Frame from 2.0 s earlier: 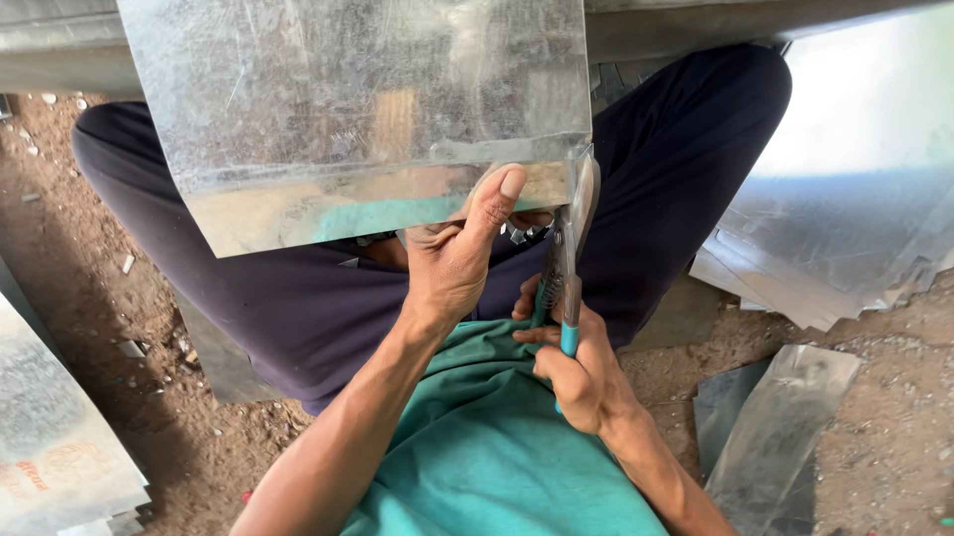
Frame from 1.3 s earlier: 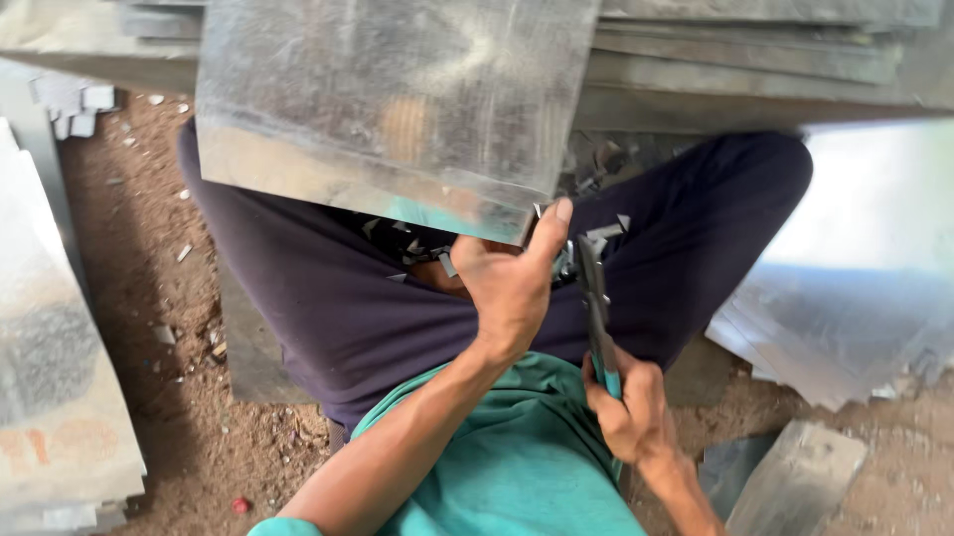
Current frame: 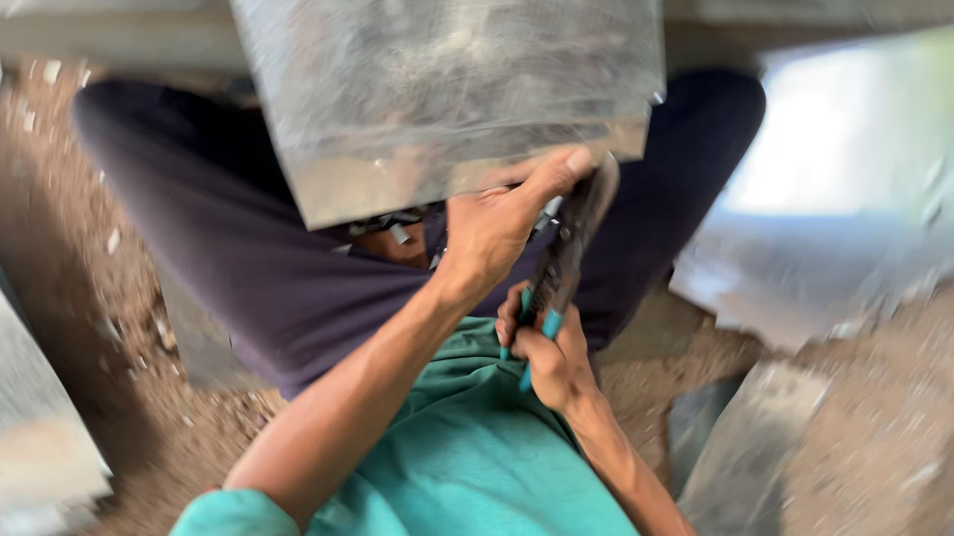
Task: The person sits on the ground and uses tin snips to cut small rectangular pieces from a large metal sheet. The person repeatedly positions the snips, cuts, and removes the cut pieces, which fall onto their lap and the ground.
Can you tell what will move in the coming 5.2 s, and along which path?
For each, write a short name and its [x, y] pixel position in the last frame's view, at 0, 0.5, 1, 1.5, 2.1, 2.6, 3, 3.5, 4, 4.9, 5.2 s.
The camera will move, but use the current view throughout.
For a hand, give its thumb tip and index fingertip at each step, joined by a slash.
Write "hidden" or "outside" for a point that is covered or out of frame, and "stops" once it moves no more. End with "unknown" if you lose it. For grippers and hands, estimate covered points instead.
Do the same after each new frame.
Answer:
tin snips with teal handles: [559, 268] [519, 223] [565, 204] [563, 280] [540, 222] [600, 293] [603, 271] [490, 200] [558, 206] [578, 239] [563, 222]
plain shiny metal sheet: [455, 89] outside outside outside outside outside outside outside outside [633, 14] [576, 43]
left hand: [559, 172]/[558, 163] [384, 201]/[342, 119] [423, 207]/[406, 159] [352, 128]/[361, 109] [402, 155]/[369, 129] [671, 148]/[682, 115] [247, 45]/[265, 44] [333, 175]/[326, 161] [250, 146]/[262, 125] [461, 151]/[471, 141] [445, 145]/[458, 137]
right hand: [531, 337]/[515, 316] [560, 317]/[525, 269] [611, 279]/[604, 267] [580, 366]/[557, 319] [574, 284]/[569, 277] [598, 335]/[593, 329] [611, 332]/[600, 327] [546, 271]/[511, 239] [623, 232]/[623, 227] [599, 327]/[575, 298] [589, 303]/[566, 278]

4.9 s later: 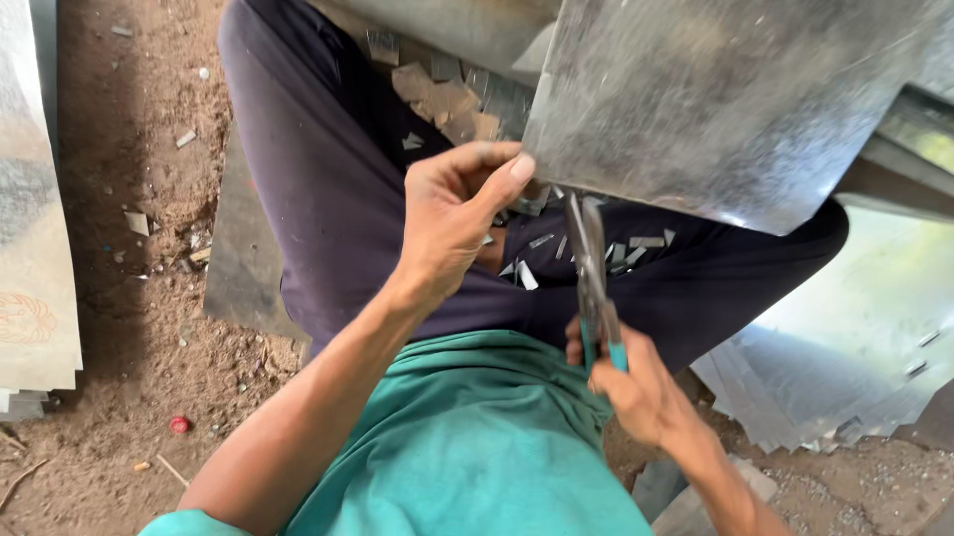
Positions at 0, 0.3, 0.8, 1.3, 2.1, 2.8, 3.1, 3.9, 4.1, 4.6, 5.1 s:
tin snips with teal handles: [593, 283] [584, 263] [586, 271] [614, 311] [607, 330] [535, 233] [545, 230] [599, 304] [597, 297] [607, 293] [567, 295]
plain shiny metal sheet: [723, 97] [675, 109] [663, 123] [543, 74] [624, 93] [547, 31] [541, 50] [538, 10] [569, 24] [595, 30] outside
left hand: [515, 173]/[523, 166] [510, 166]/[520, 161] [539, 30]/[537, 83] [643, 192]/[636, 184] [570, 143]/[552, 126] [470, 190]/[446, 99] [472, 179]/[450, 81] [618, 200]/[613, 192] [652, 210]/[646, 197] [661, 222]/[657, 216] [581, 217]/[570, 203]
right hand: [598, 373]/[576, 338] [595, 347]/[573, 317] [605, 343]/[597, 337] [571, 379]/[560, 344] [598, 411]/[568, 352] [552, 329]/[522, 261] [551, 304]/[545, 298] [550, 370]/[538, 314] [545, 354]/[540, 306] [555, 338]/[547, 321] [554, 353]/[550, 339]

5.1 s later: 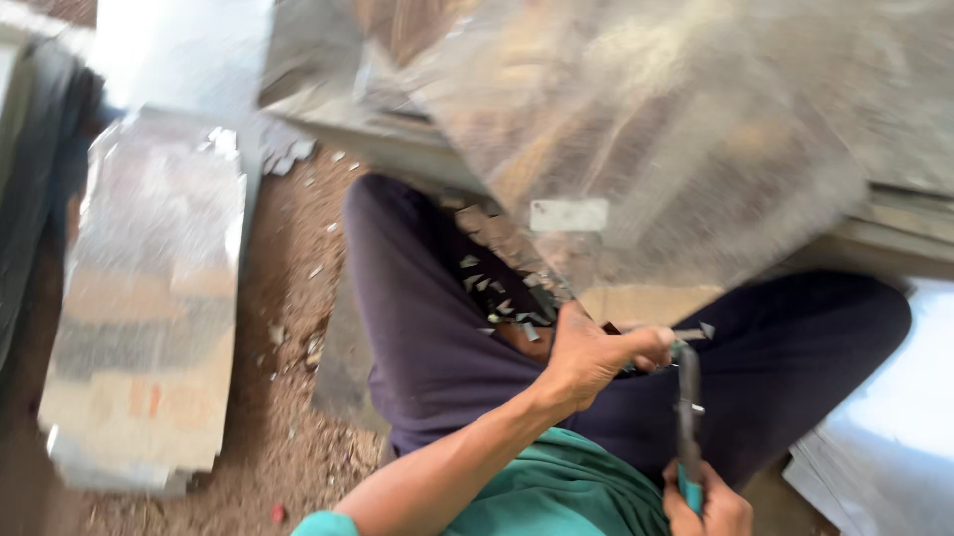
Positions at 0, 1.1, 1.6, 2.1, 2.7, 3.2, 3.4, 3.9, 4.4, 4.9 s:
tin snips with teal handles: [689, 424] hidden hidden [746, 356] [732, 368] [608, 351] [599, 348] [610, 365] [644, 383] [659, 371]
plain shiny metal sheet: [634, 141] [205, 318] [161, 414] [155, 404] [254, 338] stops
metal sheet with orange print: [887, 97] [887, 97] [887, 97] [887, 97] [653, 16] [734, 126] [732, 144] [699, 180] [527, 218] [522, 213]
left hand: [663, 336]/[656, 325] [172, 277]/[181, 308] [295, 404]/[239, 382] [274, 398]/[216, 373] [382, 113]/[368, 148] [521, 263]/[530, 240] [523, 263]/[529, 239] [516, 206]/[517, 260] [624, 288]/[636, 282] [621, 285]/[624, 272]

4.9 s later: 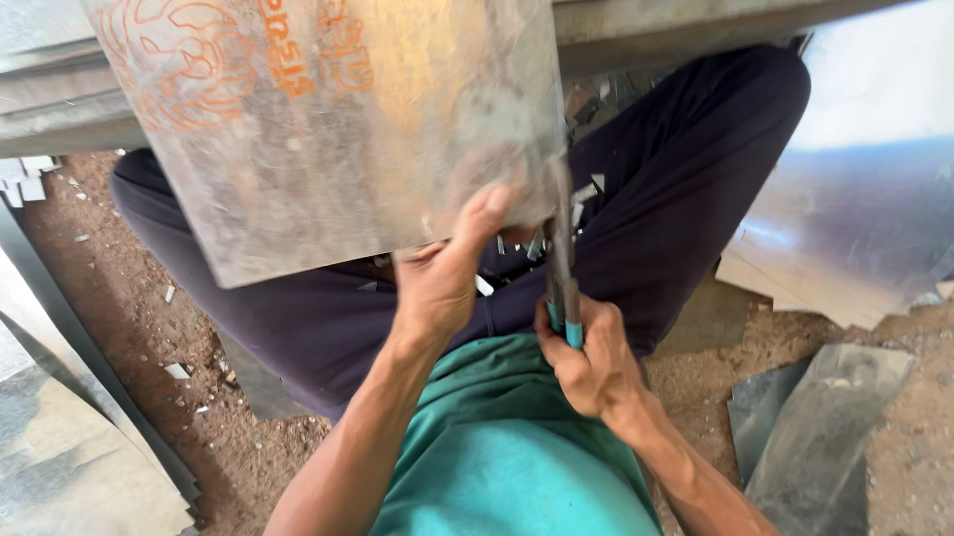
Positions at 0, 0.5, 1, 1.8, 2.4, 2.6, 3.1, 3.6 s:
tin snips with teal handles: [562, 261] [586, 294] [582, 282] [545, 317] [454, 275] [538, 272] [599, 319] [534, 276]
metal sheet with orange print: [343, 119] [282, 126] [432, 116] [325, 139] [261, 132] [357, 94] [354, 143] [569, 83]
left hand: [488, 196]/[487, 174] [491, 204]/[482, 194] [549, 197]/[551, 188] [318, 206]/[336, 209] [322, 301]/[279, 233] [404, 283]/[397, 255] [252, 152]/[262, 127] [441, 230]/[409, 218]
right hand: [555, 333]/[549, 321] [580, 365]/[573, 357] [559, 360]/[541, 334] [584, 397]/[549, 357] [514, 350]/[500, 331] [581, 338]/[573, 324] [634, 397]/[607, 363] [567, 356]/[550, 331]

